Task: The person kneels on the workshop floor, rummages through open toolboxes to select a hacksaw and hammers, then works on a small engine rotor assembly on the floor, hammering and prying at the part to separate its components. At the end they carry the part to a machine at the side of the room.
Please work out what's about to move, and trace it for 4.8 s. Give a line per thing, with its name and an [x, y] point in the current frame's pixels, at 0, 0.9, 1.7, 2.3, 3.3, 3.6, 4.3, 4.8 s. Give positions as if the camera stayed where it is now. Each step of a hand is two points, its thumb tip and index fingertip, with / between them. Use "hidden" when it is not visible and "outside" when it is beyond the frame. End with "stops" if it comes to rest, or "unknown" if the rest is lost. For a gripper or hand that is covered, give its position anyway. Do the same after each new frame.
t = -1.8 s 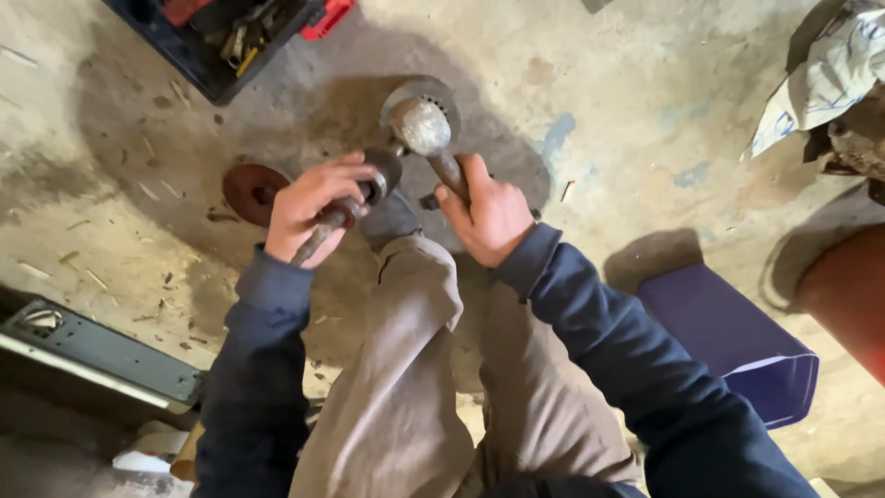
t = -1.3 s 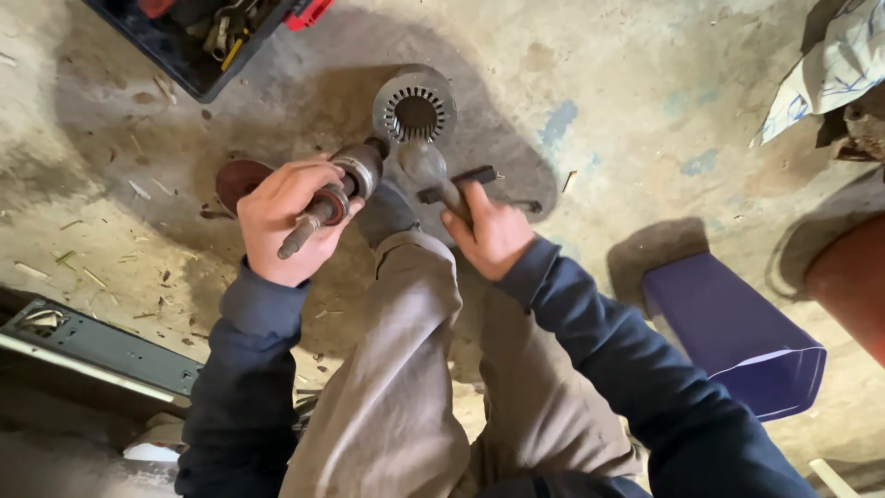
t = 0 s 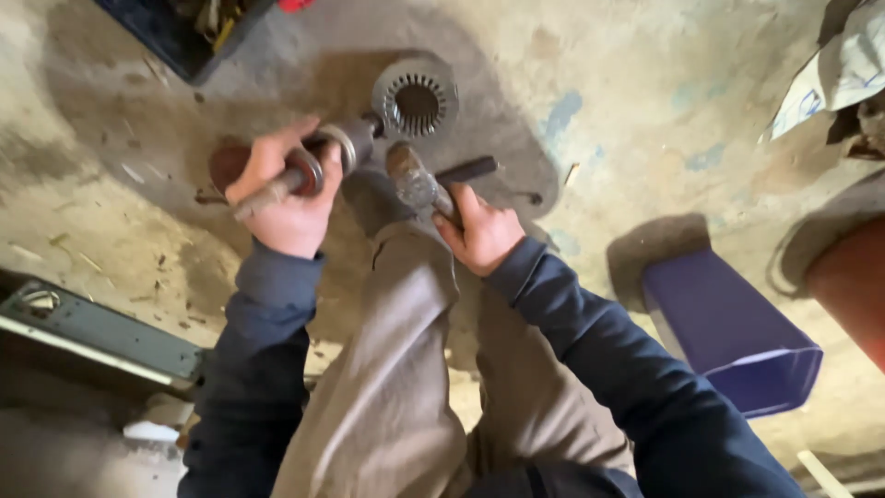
club hammer with wooden handle: [422, 187] [444, 170] [442, 158] [428, 162] [470, 171] [456, 166] [449, 211] [441, 189]
metal rotor with shaft: [336, 149] [343, 179] [353, 216] [364, 216] [364, 177] [348, 180] [358, 185] [359, 165]
small dark ball bearing: [373, 126] [377, 147] [381, 162] [386, 161] [390, 143] [381, 143] hidden hidden
red-sealed ball bearing: [304, 172] [321, 199] [342, 241] hidden [339, 208] [329, 206] [343, 200] [338, 182]
left hand: [338, 162]/[310, 136] [343, 178]/[318, 158] [360, 215]/[351, 204] [355, 244]/[369, 235] [367, 201]/[345, 191] [362, 194]/[331, 159] [374, 173]/[339, 180] [367, 172]/[339, 162]
right hand: [439, 227]/[451, 197] [453, 210]/[466, 184] [454, 202]/[467, 178] [447, 206]/[462, 180] [461, 196]/[473, 166] [460, 205]/[475, 179] [459, 231]/[470, 207] [457, 225]/[465, 196]

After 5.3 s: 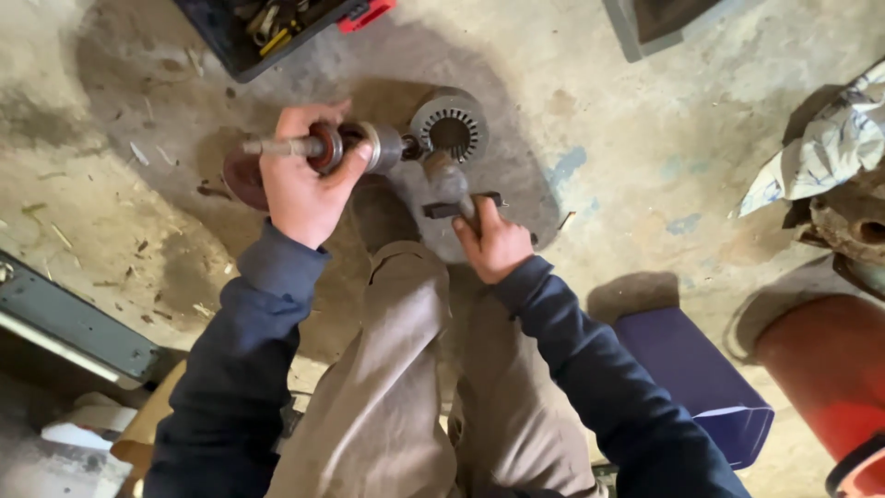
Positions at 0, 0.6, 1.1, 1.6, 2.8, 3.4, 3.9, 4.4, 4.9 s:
club hammer with wooden handle: [454, 188] [344, 204] [393, 226] [357, 197] [348, 214] [303, 220] [378, 230] [379, 227] [370, 242]
metal rotor with shaft: [362, 147] [361, 164] [364, 163] [379, 197] [366, 166] [375, 172] [378, 184] [347, 164] [361, 183]
red-sealed ball bearing: [324, 147] [348, 176] [347, 172] hidden [352, 185] [363, 202] [364, 215] [325, 179] [340, 195]
left hand: [359, 141]/[332, 111] [369, 167]/[334, 140] [361, 167]/[333, 140] [371, 230]/[383, 221] [367, 188]/[355, 159] [368, 206]/[368, 175] [372, 217]/[372, 190] [350, 187]/[336, 161] [352, 190]/[337, 160]
right hand: [458, 221]/[473, 200] [475, 206]/[487, 177] [476, 229]/[493, 214] [483, 203]/[498, 185] [474, 217]/[486, 193] [480, 206]/[490, 173] [487, 223]/[498, 204] [471, 229]/[483, 205] [469, 228]/[482, 205]

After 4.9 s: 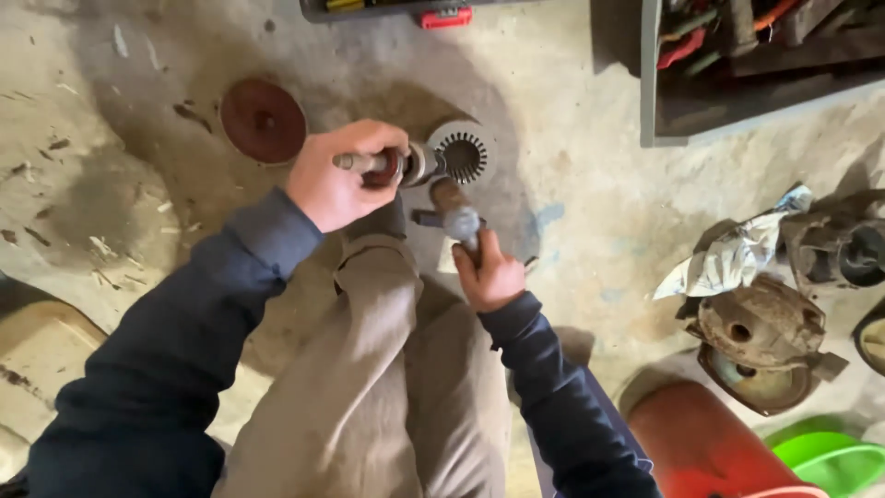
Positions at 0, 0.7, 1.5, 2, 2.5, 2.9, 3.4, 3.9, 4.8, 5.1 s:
club hammer with wooden handle: [460, 221] [537, 203] [547, 217] stops
metal rotor with shaft: [411, 163] [286, 167] [348, 120] [333, 130] [329, 153] [327, 151] [362, 196] [457, 164] [469, 135] [469, 135]
small dark ball bearing: hidden [428, 151] [449, 155] [507, 220] [522, 242] [590, 195] [609, 195] stops
red-sealed ball bearing: [384, 166] [252, 149] [313, 128] [340, 119] [345, 116] [343, 117] [382, 150] [466, 118] [465, 99] [465, 99]
flat dark steel chisel: [430, 219] [430, 219] [430, 219] [430, 219] [430, 219] [430, 219] [446, 220] [452, 226] [451, 203] [447, 210]
left hand: [395, 166]/[400, 132] [289, 160]/[268, 128] [352, 131]/[337, 108] [336, 146]/[328, 114] [337, 182]/[314, 132] [350, 169]/[310, 138] [360, 201]/[361, 183] [462, 175]/[441, 168] [431, 220]/[421, 211] [420, 221]/[414, 215]
right hand: [459, 241]/[476, 223] [528, 232]/[553, 212] [439, 167]/[444, 150] [544, 233]/[503, 178] [566, 222]/[523, 225] [569, 183]/[583, 185] [448, 226]/[452, 219] [450, 209]/[470, 184] [456, 221]/[482, 179] [465, 225]/[479, 197]

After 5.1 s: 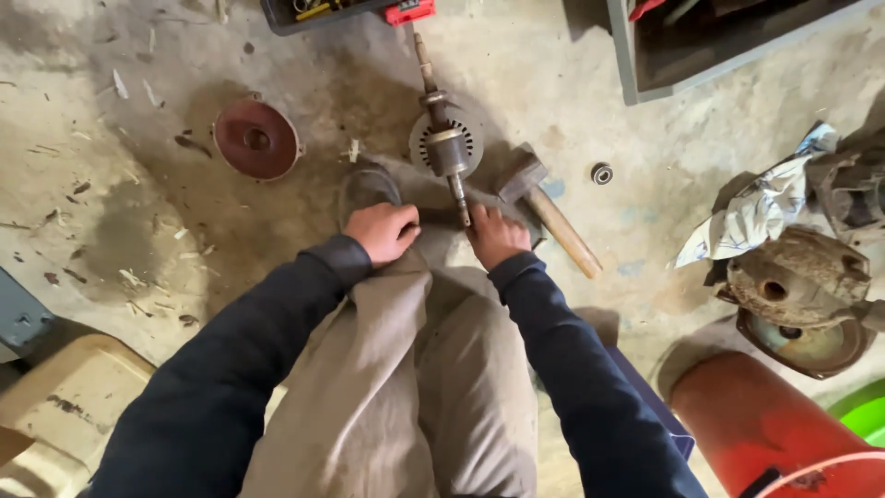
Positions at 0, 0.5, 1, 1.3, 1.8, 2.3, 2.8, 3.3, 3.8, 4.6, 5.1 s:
club hammer with wooden handle: [543, 208] [543, 208] [543, 208] [543, 208] [543, 208] [543, 208] [540, 215] [576, 230] [552, 231] [532, 216] [716, 263]
flat dark steel chisel: [440, 216] [475, 280] [467, 234] [443, 210] [442, 205] [471, 179] [501, 162] [464, 154] [455, 124] [458, 137] [460, 145]
left hand: [416, 231]/[409, 226] [421, 235]/[415, 226] [443, 256]/[475, 249] [460, 200]/[494, 175] [465, 195]/[484, 169] [473, 198]/[485, 181] [504, 171]/[480, 172] [496, 160]/[479, 165] [504, 120]/[489, 143] [499, 135]/[484, 147] [498, 129]/[481, 149]
right hand: [464, 228]/[474, 199] [489, 299]/[484, 310] [473, 281]/[470, 273] [460, 217]/[456, 223] [454, 199]/[457, 195] [511, 203]/[522, 201] [533, 231]/[557, 219] [524, 251]/[525, 252] [508, 265]/[509, 270] [495, 256]/[495, 261] [606, 270]/[610, 270]

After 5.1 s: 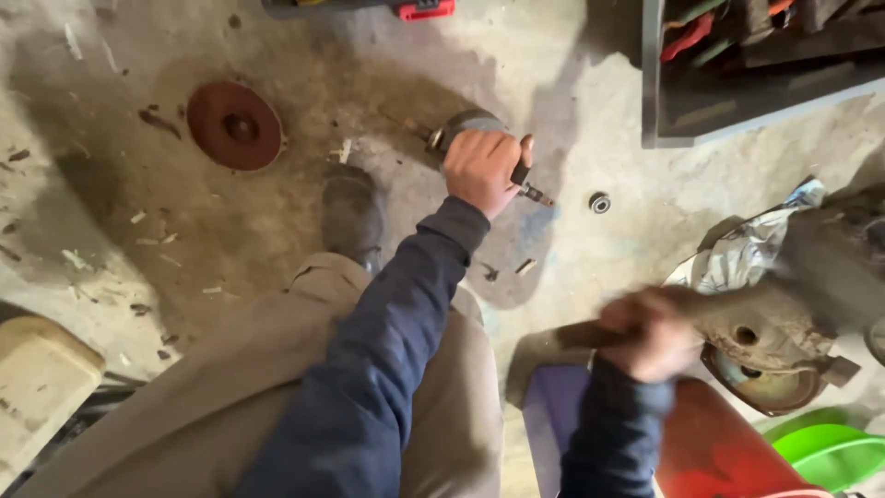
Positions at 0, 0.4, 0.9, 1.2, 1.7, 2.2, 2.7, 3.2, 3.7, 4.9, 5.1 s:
club hammer with wooden handle: [733, 311] [612, 281] [605, 224] [552, 211] [792, 329] [640, 226] [515, 217] [810, 329] [688, 286] [522, 267] [522, 267]
red-sealed ball bearing: [436, 140] [436, 140] [436, 140] [436, 140] [436, 140] [436, 140] [436, 140] [436, 140] [436, 140] [436, 140] [330, 34]
flat dark steel chisel: [520, 173] [504, 166] [472, 151] [467, 149] [469, 160] [450, 170] [437, 170] [424, 170] [384, 189] [289, 228] [289, 228]
left hand: [530, 143]/[509, 161] [519, 130]/[503, 150] [509, 123]/[493, 143] [504, 124]/[490, 144] [502, 129]/[489, 139] [478, 145]/[484, 125] [475, 143]/[481, 125] [475, 138]/[479, 124] [480, 182]/[483, 167] [315, 149]/[307, 136] [332, 70]/[320, 16]
right hand: [620, 302]/[622, 301] [552, 292]/[550, 306] [552, 262]/[551, 262] [512, 259]/[514, 260] [591, 272]/[590, 272] [582, 258]/[579, 264] [484, 264]/[481, 270] [739, 300]/[742, 282] [613, 310]/[607, 310] [558, 247]/[568, 240] [607, 197]/[630, 191]

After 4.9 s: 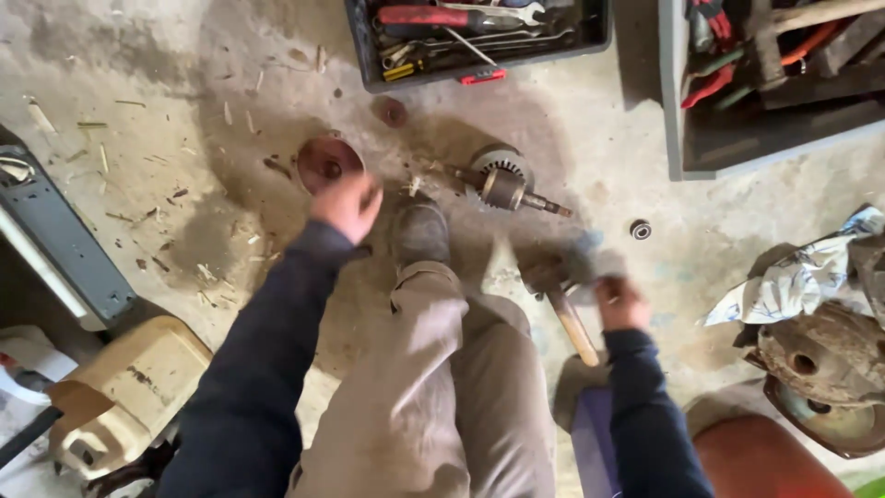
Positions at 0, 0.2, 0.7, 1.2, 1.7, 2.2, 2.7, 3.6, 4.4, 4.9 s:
metal rotor with shaft: [503, 190] [503, 190] [503, 190] [503, 190] [503, 190] [503, 190] [503, 190] [483, 230] outside outside
small dark ball bearing: [640, 230] [640, 230] [642, 238] [559, 260] [525, 261] [454, 241] [325, 214] hidden hidden hidden
red-sealed ball bearing: [391, 111] [397, 109] [391, 127] [439, 218] [450, 253] [444, 246] [321, 216] hidden hidden hidden
left hand: [381, 196]/[375, 186] [397, 136]/[389, 98] [405, 136]/[392, 121] [411, 225]/[431, 212] [434, 242]/[454, 235] [435, 219]/[453, 213] [327, 194]/[328, 198] [321, 273]/[319, 276] unknown
right hand: [601, 284]/[612, 278] [647, 236]/[670, 230] [627, 235]/[638, 232] [584, 259]/[553, 241] [519, 264]/[512, 257] [462, 270]/[487, 240] [520, 277]/[537, 254] [474, 253]/[494, 238] outside outside

